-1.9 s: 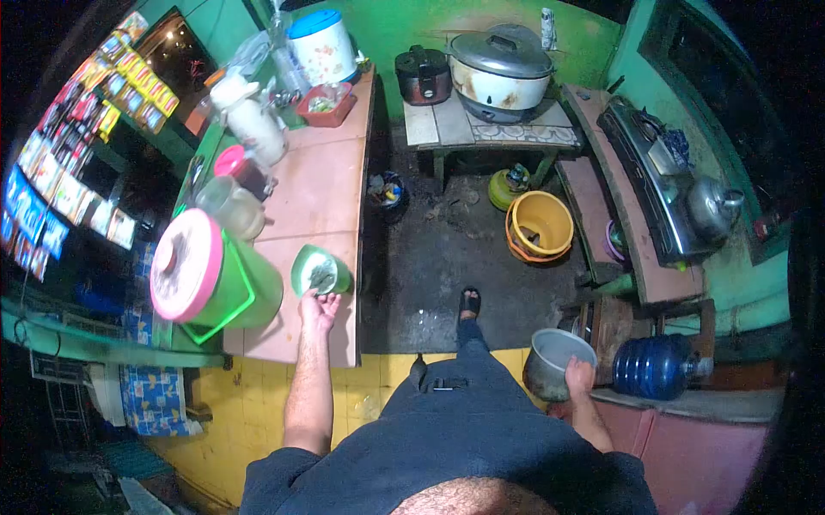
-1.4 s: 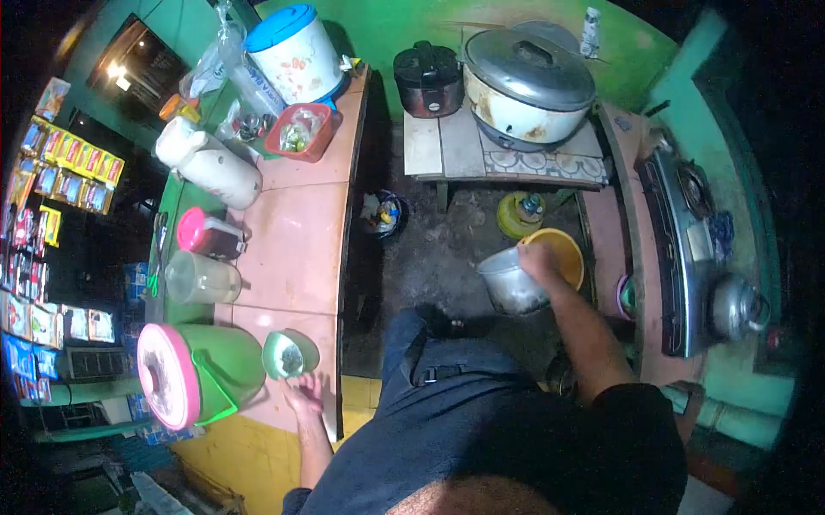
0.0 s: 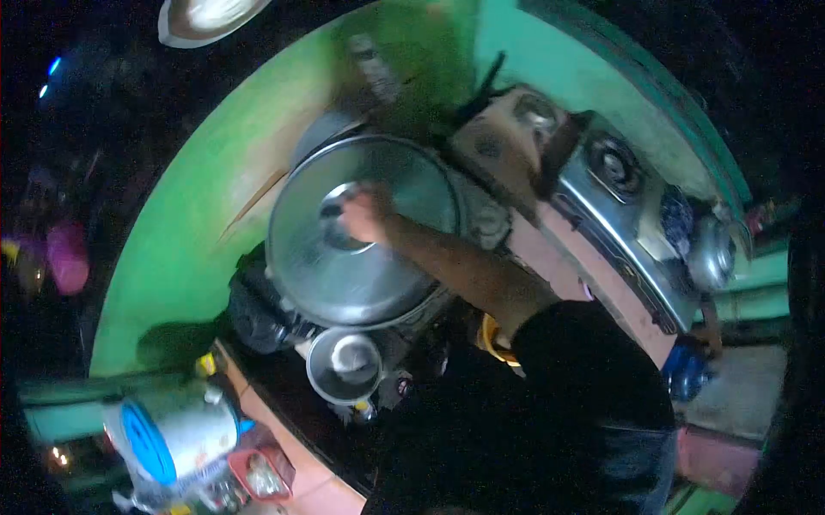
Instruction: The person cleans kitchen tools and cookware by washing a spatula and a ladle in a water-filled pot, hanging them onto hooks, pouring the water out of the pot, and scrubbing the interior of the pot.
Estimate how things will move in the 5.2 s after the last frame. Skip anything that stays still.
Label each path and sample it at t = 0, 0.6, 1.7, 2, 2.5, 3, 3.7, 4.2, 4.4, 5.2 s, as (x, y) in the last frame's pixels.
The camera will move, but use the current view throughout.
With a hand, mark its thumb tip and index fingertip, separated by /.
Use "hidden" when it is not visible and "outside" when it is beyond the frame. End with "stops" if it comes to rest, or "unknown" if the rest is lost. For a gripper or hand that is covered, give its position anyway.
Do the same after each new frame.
large metal lid: (365, 229) (361, 171) (593, 158) stops
dark wooden spatula: hidden hidden (389, 255) (389, 255) (389, 255) (389, 255) (364, 225) (394, 224) (393, 250) (357, 273)
left hand: (376, 462)/(385, 463) (370, 436)/(379, 439) (377, 432)/(385, 434) (384, 432)/(391, 434) (383, 434)/(391, 436) (416, 467)/(424, 464) (370, 466)/(378, 462) (369, 449)/(377, 447) (357, 431)/(368, 429) (349, 314)/(368, 304)
right hand: (343, 221)/(345, 209) (364, 148)/(378, 138) (605, 140)/(616, 150) (614, 148)/(618, 153) (501, 124)/(492, 116) (356, 258)/(354, 223) (353, 228)/(358, 222) (392, 223)/(397, 222) (390, 257)/(378, 246) (486, 164)/(487, 158)

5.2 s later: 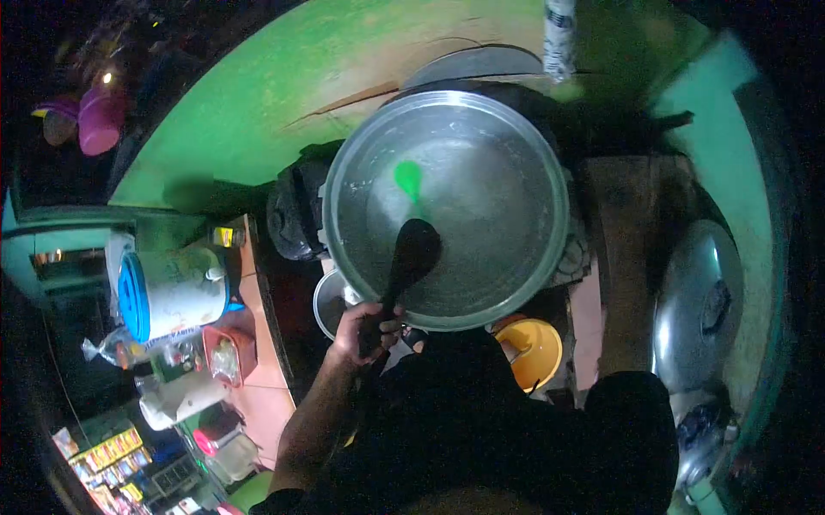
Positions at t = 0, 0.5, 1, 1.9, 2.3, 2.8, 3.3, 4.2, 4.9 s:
dark wooden spatula: (406, 268) (387, 271) (386, 277) (389, 254) (386, 252) (405, 245) (376, 276) (343, 448) (421, 489)
soapy scouring pad: hidden hidden hidden hidden hidden hidden hidden outside (304, 486)
left hand: (373, 307)/(397, 306) (372, 309)/(391, 298) (381, 331)/(382, 292) (386, 318)/(372, 281) (382, 327)/(372, 283) (388, 329)/(379, 289) (373, 364)/(362, 330) (375, 478)/(367, 477) (448, 500)/(441, 501)
right hand: (607, 218)/(612, 212) (625, 181)/(629, 174) (386, 211)/(388, 205) (401, 229)/(404, 220) (392, 245)/(391, 242) (427, 189)/(426, 184) (580, 193)/(584, 188) (286, 451)/(282, 449) (306, 478)/(303, 476)

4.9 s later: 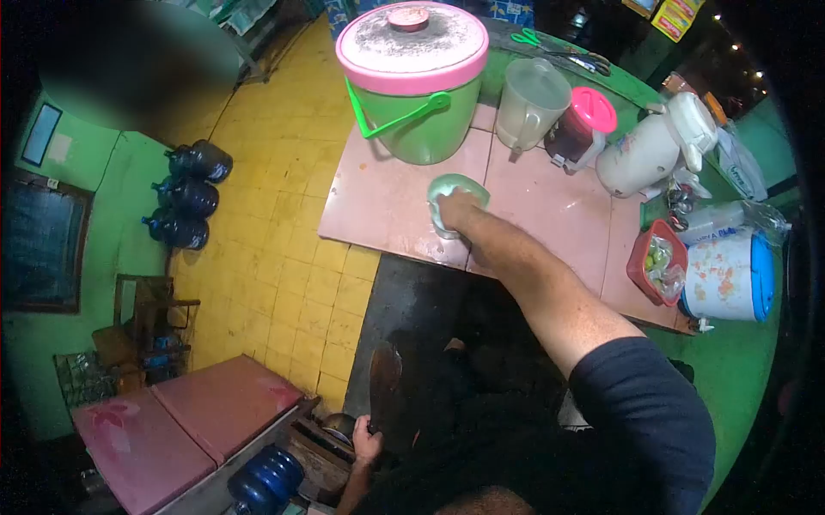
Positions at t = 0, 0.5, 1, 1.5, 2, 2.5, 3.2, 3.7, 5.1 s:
dark wooden spatula: (384, 382) (403, 313) (405, 305) (421, 287) (664, 439) (648, 504) (649, 487) (641, 494) (648, 498)
soapy scouring pad: (445, 212) (515, 209) (516, 207) (539, 206) (668, 485) outside outside (647, 499) hidden
left hand: (378, 432)/(373, 419) (380, 366)/(383, 352) (387, 368)/(392, 351) (406, 352)/(412, 322) (642, 450)/(653, 435) (629, 507)/(636, 497) (637, 488)/(647, 478) (630, 490)/(638, 484) (635, 503)/(634, 499)
right hand: (447, 213)/(445, 200) (505, 179)/(503, 184) (513, 178)/(506, 180) (550, 177)/(542, 186) (674, 474)/(672, 465) (650, 498)/(651, 499) outside/(644, 514) (645, 484)/(645, 484) (627, 511)/(628, 505)

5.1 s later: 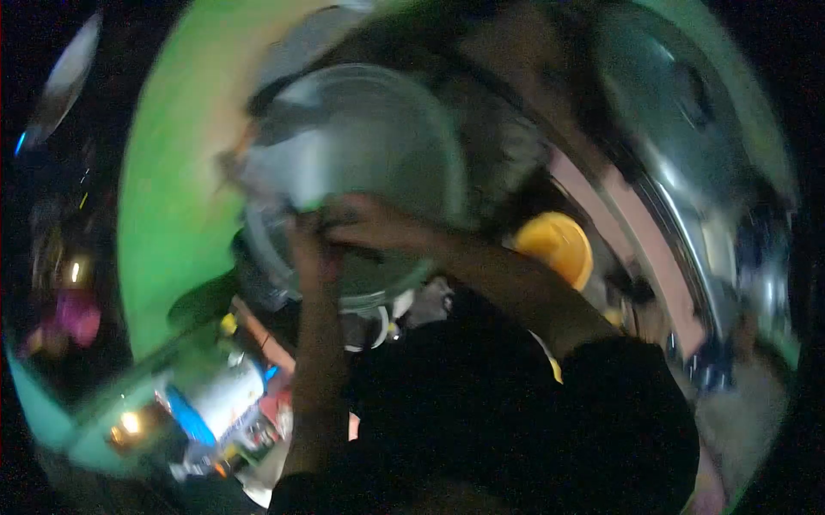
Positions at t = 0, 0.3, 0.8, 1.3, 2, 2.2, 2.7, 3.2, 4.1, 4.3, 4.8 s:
dark wooden spatula: (284, 212) (295, 172) (283, 216) (270, 229) (257, 240) (235, 303) (299, 395) (352, 422) (349, 438) stops
green plastic ladle: (293, 227) (293, 227) (293, 227) (293, 227) (293, 227) (293, 227) (315, 223) (336, 169) (258, 275) (261, 232) (257, 217)
soapy scouring pad: hidden (290, 209) (260, 133) (257, 151) (264, 263) (293, 240) (364, 191) (424, 155) (357, 269) (350, 222) (276, 172)
left hand: (311, 215)/(314, 207) (344, 222)/(328, 203) (310, 254)/(314, 246) (268, 253)/(315, 249) (276, 261)/(308, 261) (254, 318)/(272, 310) (321, 400)/(318, 395) (377, 425)/(367, 433) (281, 257)/(288, 243) (283, 233)/(275, 223) (300, 233)/(269, 211)
right hand: (330, 235)/(327, 217) (284, 217)/(279, 195) (249, 142)/(252, 135) (240, 155)/(244, 145) (261, 269)/(255, 263) (289, 191)/(306, 183) (356, 203)/(357, 196) (395, 148)/(401, 147) (332, 263)/(339, 268) (322, 216)/(324, 212) (257, 186)/(262, 172)

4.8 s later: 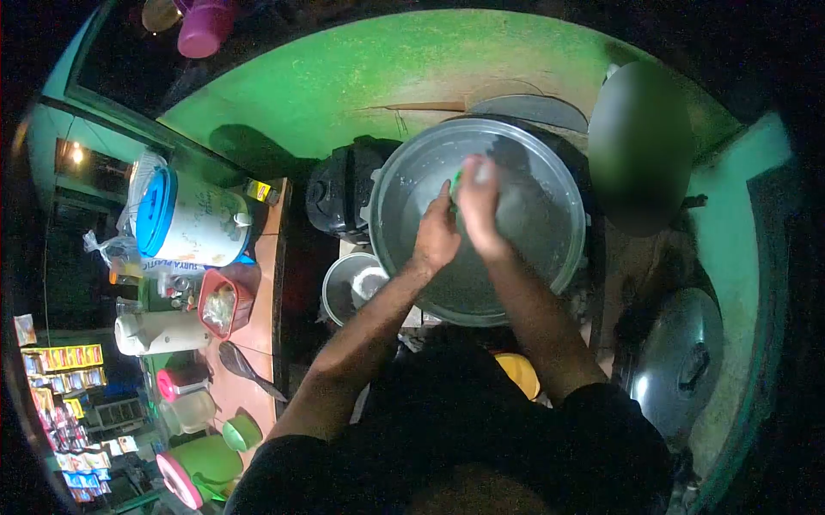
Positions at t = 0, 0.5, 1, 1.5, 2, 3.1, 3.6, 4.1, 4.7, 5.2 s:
green plastic ladle: (456, 183) (453, 185) (486, 199) (459, 169) (426, 176) (224, 360) (230, 362) stops
soapy scouring pad: (481, 171) (466, 203) (468, 192) (476, 205) (463, 221) (447, 237) (434, 251) (218, 418) hidden hidden
left hand: (451, 220)/(451, 184) (454, 210)/(454, 192) (479, 211)/(492, 197) (461, 200)/(440, 166) (438, 177)/(443, 170) (231, 360)/(224, 359) (254, 397)/(245, 388) (219, 419)/(214, 410) (219, 402)/(216, 399) (249, 350)/(242, 349)
right hand: (463, 162)/(470, 157) (485, 174)/(472, 167) (496, 170)/(475, 168) (488, 189)/(477, 183) (451, 225)/(450, 220) (437, 225)/(459, 210) (435, 255)/(432, 240) (221, 415)/(205, 399) (453, 216)/(458, 205) (447, 232)/(444, 219)

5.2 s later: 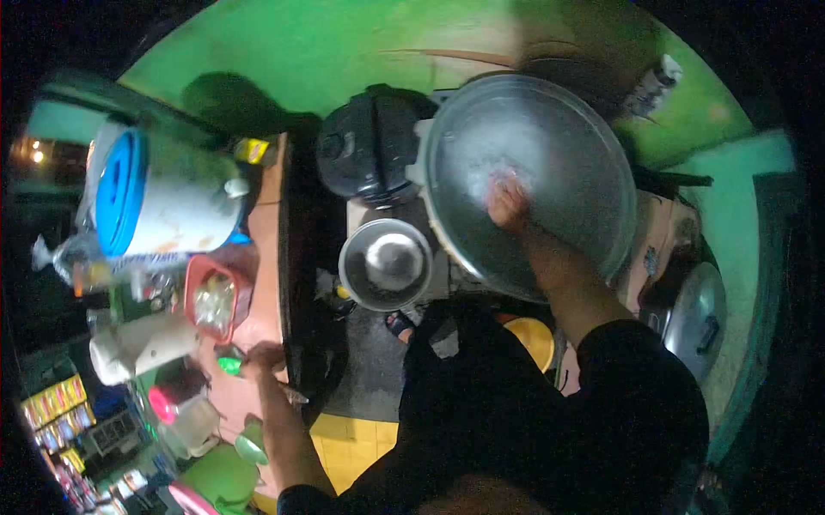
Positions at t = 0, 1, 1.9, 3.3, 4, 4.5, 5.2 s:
green plastic ladle: (233, 366) (533, 138) (535, 144) (582, 169) hidden hidden hidden
left hand: (254, 350)/(243, 348) (512, 259)/(513, 225) (380, 308)/(379, 295) (570, 227)/(558, 162) (351, 282)/(350, 276) (344, 302)/(351, 293) (341, 305)/(348, 295)
right hand: (493, 195)/(490, 181) (525, 153)/(529, 151) (531, 127)/(523, 135) (609, 135)/(588, 102) unknown

